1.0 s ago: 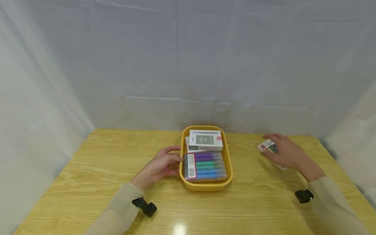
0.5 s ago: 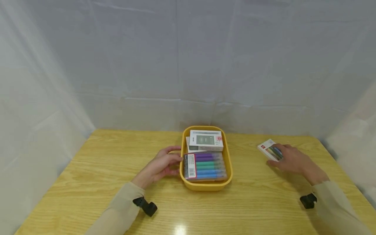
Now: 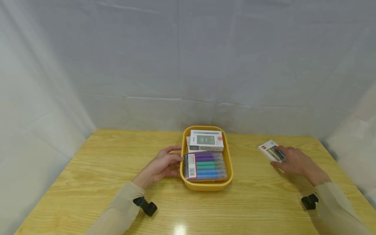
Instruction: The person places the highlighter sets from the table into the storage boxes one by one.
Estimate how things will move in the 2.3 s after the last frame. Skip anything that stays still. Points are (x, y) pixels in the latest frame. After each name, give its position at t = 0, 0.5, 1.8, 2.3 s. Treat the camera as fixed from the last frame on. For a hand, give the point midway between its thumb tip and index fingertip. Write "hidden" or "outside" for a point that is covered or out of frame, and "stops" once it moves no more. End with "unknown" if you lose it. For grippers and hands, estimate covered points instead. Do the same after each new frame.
white highlighter set box with red logo: (274, 154) (275, 156) (260, 149) (251, 150)
right hand: (265, 155) (266, 157) (254, 153) (245, 154)

